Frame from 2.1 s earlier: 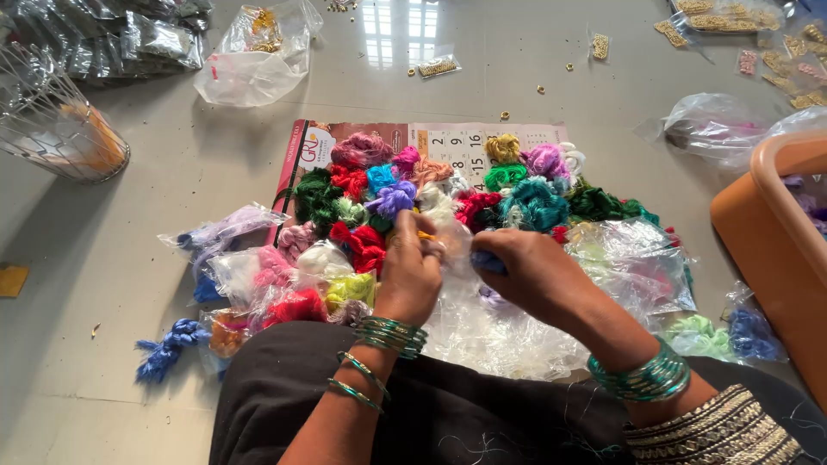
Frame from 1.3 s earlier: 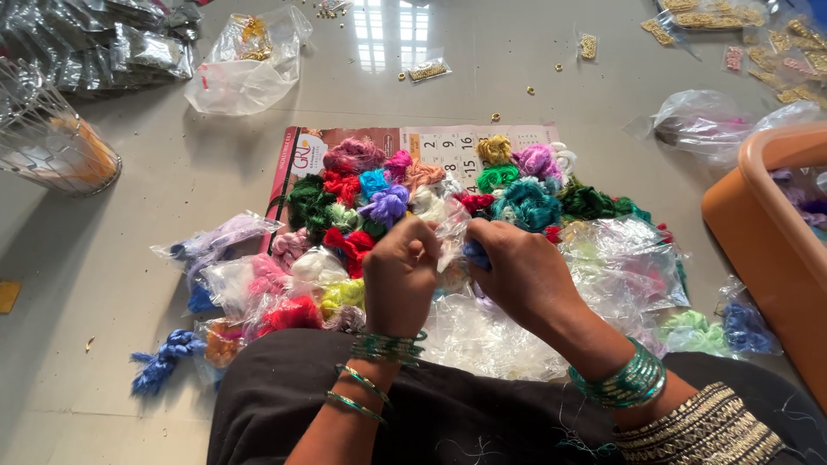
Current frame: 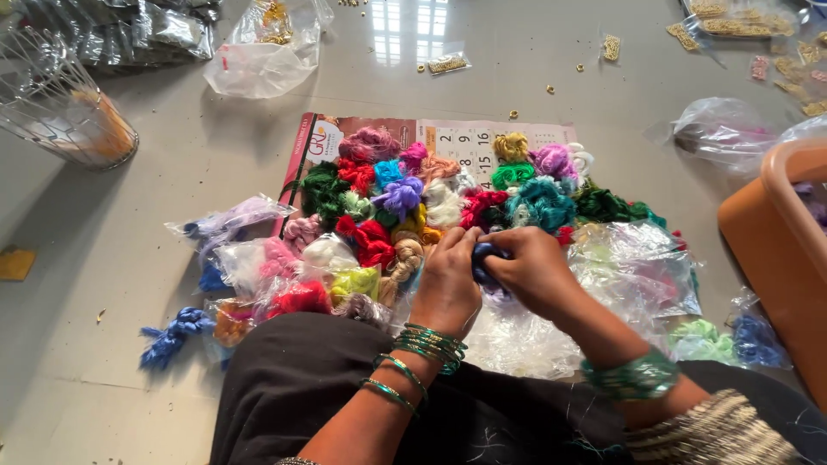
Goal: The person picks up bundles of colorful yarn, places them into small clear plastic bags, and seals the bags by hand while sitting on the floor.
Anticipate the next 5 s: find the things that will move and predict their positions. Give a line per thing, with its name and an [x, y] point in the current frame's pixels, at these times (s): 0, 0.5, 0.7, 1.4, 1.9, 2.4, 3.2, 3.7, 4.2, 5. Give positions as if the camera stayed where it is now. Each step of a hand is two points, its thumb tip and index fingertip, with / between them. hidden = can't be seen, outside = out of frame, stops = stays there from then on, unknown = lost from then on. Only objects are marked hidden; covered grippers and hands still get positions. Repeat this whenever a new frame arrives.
blue yarn bundle: [486, 262] [476, 264] [472, 265] [470, 274] [391, 284] [393, 288] [390, 288] stops
small clear plastic bag: [478, 271] [476, 270] [475, 270] [473, 274] [385, 280] [387, 286] [383, 286] stops
small clear plastic bag: hidden hidden hidden hidden hidden [499, 258] [463, 253] [479, 246] [467, 242] [460, 247]
left hand: [464, 267]/[477, 228] [466, 263]/[479, 225] [455, 268]/[482, 230] [459, 267]/[473, 236] [353, 278]/[360, 250] [340, 267]/[330, 264] [425, 243]/[430, 231] [459, 240]/[468, 240] [449, 232]/[457, 246] [436, 228]/[447, 244]
right hand: [488, 262]/[480, 247] [472, 258]/[466, 239] [492, 274]/[472, 255] [482, 291]/[467, 261] [542, 215]/[529, 212] [512, 253]/[507, 248] [491, 245]/[494, 243] [506, 227]/[501, 228] [505, 213]/[487, 198] [487, 227]/[475, 203]

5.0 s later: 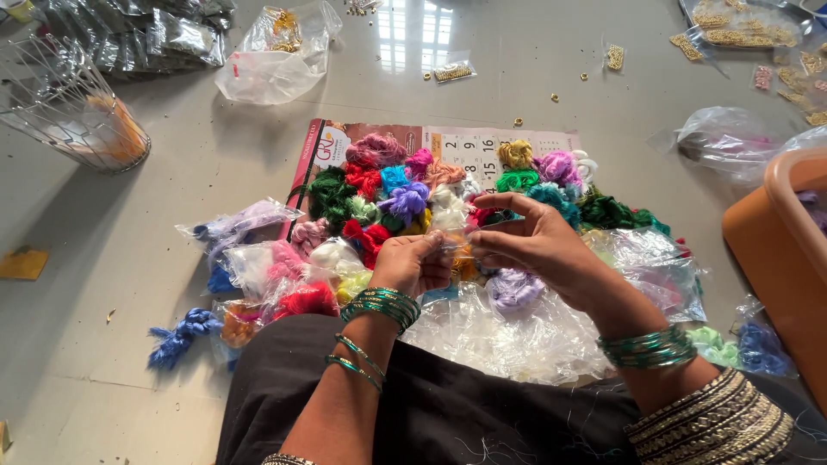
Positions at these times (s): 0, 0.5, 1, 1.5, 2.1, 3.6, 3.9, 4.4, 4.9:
small clear plastic bag: [459, 251] [457, 244] [483, 247] [475, 244] [478, 254] hidden hidden [451, 251] [436, 237]
left hand: [436, 232]/[446, 247] [447, 237]/[454, 256] [467, 250]/[475, 269] [497, 264]/[472, 236] [485, 258]/[471, 235] [439, 244]/[439, 244] [444, 243]/[445, 242] [419, 241]/[426, 238] [414, 243]/[429, 230]
right hand: [485, 230]/[474, 207] [473, 238]/[465, 215] [489, 236]/[477, 215] [474, 226]/[482, 242] [474, 238]/[467, 257] [446, 265]/[450, 270] [446, 266]/[450, 267] [479, 231]/[473, 238] [525, 167]/[526, 157]

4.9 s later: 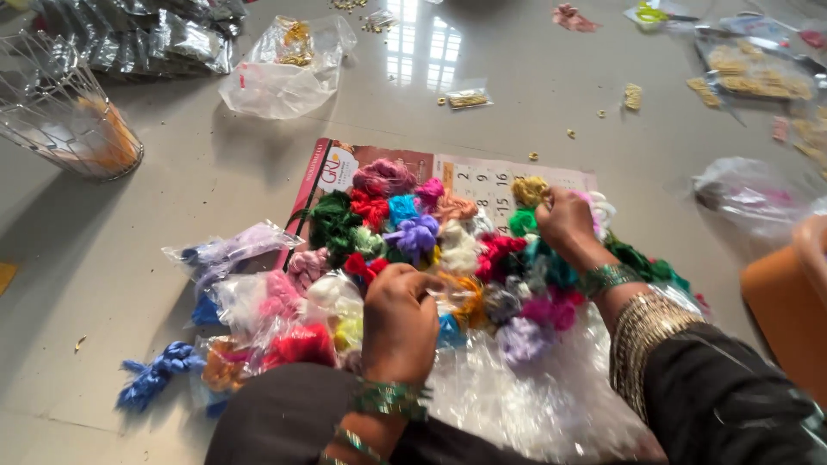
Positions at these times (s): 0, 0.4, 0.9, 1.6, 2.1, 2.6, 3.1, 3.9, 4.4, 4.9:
golden yellow yarn bundle: [530, 191] [512, 193] [555, 302] [522, 342] [509, 334] [505, 338] [503, 331] [492, 344] [496, 335] [502, 343]
small clear plastic bag: [450, 292] [453, 284] [469, 309] [481, 323] [496, 346] [502, 343] [498, 335] [491, 346] [495, 339] [500, 345]
left hand: [424, 297]/[442, 283] [439, 294]/[445, 274] [456, 316]/[458, 290] [487, 326]/[482, 301] [488, 329]/[496, 305] [483, 337]/[493, 309] [483, 337]/[490, 311] [474, 334]/[488, 304] [480, 337]/[492, 305] [482, 347]/[508, 318]
right hand: [542, 206]/[543, 194] [515, 190]/[513, 187] [571, 291]/[536, 266] [533, 321]/[500, 297] [508, 340]/[498, 318] [504, 346]/[507, 323] [493, 324]/[510, 318] [497, 334]/[483, 320] [490, 327]/[496, 318] [482, 335]/[471, 326]

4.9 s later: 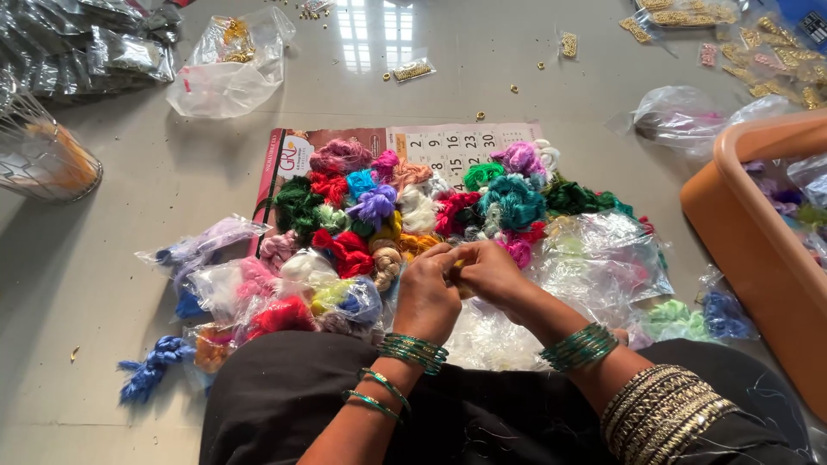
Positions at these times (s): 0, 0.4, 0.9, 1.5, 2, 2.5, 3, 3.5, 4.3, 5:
golden yellow yarn bundle: [459, 273] [460, 258] [450, 239] [439, 256] [448, 233] [438, 244] [455, 247] [449, 248] [382, 258] [266, 277]
small clear plastic bag: [460, 278] [456, 258] [448, 242] [443, 260] [450, 234] [442, 244] [458, 247] [453, 248] [383, 258] [263, 274]
left hand: [443, 280]/[462, 252] [455, 266]/[444, 227] [440, 246]/[445, 237] [456, 254]/[462, 245] [449, 247]/[459, 239] [442, 247]/[452, 238] [453, 251]/[459, 242] [453, 252]/[460, 242] [365, 253]/[366, 243] [241, 275]/[216, 277]
right hand: [446, 274]/[436, 269] [466, 253]/[460, 247] [483, 232]/[469, 223] [445, 295]/[428, 256] [458, 256]/[453, 220] [456, 269]/[445, 223] [468, 261]/[467, 242] [470, 254]/[455, 230] [497, 238]/[479, 218] [485, 276]/[474, 261]

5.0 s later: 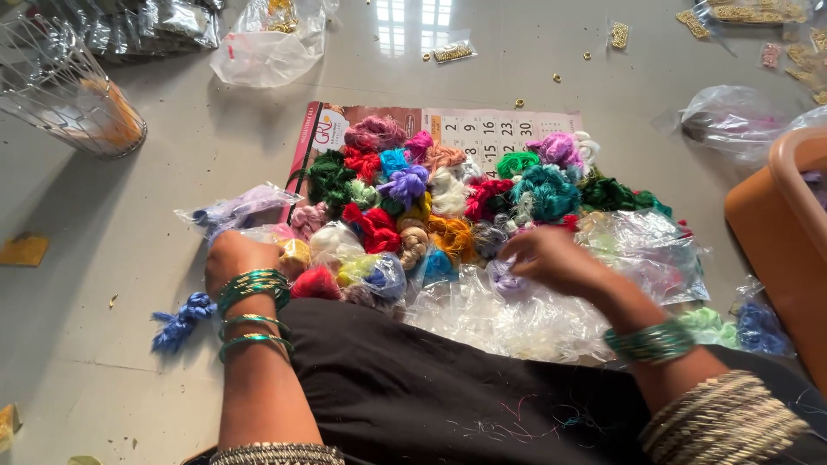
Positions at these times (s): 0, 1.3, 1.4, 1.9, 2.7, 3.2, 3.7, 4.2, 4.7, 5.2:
peach yarn bundle: [445, 158] [445, 158] [445, 158] [447, 169] [460, 154] [486, 190] [454, 231] [456, 243] [458, 239] [483, 238]
small clear plastic bag: [507, 275] [462, 256] [457, 240] [435, 221] [444, 220] [443, 221] [454, 251] [464, 256] [463, 249] [485, 247]
left hand: [270, 251]/[246, 250] [441, 237]/[436, 230] [438, 236]/[436, 235] [431, 231]/[433, 230] [439, 229]/[439, 223] [437, 236]/[438, 219] [452, 249]/[456, 234] [456, 242]/[454, 240] [455, 248]/[461, 237] [473, 251]/[481, 239]
right hand: [512, 272]/[501, 255] [451, 285]/[445, 248] [459, 270]/[445, 249] [460, 168]/[464, 160] [457, 155]/[460, 157] [492, 187]/[483, 181] [471, 237]/[455, 216] [468, 244]/[450, 230] [454, 253]/[458, 238] [468, 242]/[474, 226]

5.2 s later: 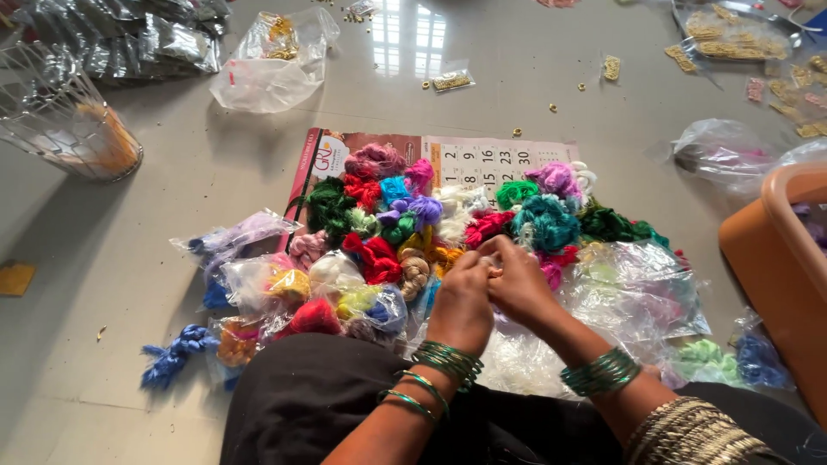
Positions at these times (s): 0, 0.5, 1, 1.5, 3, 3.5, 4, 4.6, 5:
peach yarn bundle: [494, 270] [475, 280] [476, 286] [477, 292] [399, 271] [336, 307] stops
small clear plastic bag: [495, 278] [481, 290] [481, 295] [482, 299] [403, 272] [339, 305] [346, 307] [338, 307] [338, 307]
small clear plastic bag: hidden hidden hidden hidden hidden hidden hidden [574, 288] [534, 269]
left hand: [483, 283]/[491, 270] [470, 290]/[475, 266] [471, 287]/[482, 277] [470, 287]/[472, 271] [375, 265]/[385, 259] [311, 281]/[302, 282] [310, 272]/[301, 273] [498, 270]/[486, 261] [525, 280]/[536, 290]
right hand: [476, 272]/[482, 255] [485, 300]/[468, 283] [484, 297]/[481, 296] [487, 329]/[469, 297] [506, 280]/[498, 262] [535, 264]/[536, 262] [535, 309]/[521, 305] [595, 302]/[585, 295] [549, 258]/[540, 244]

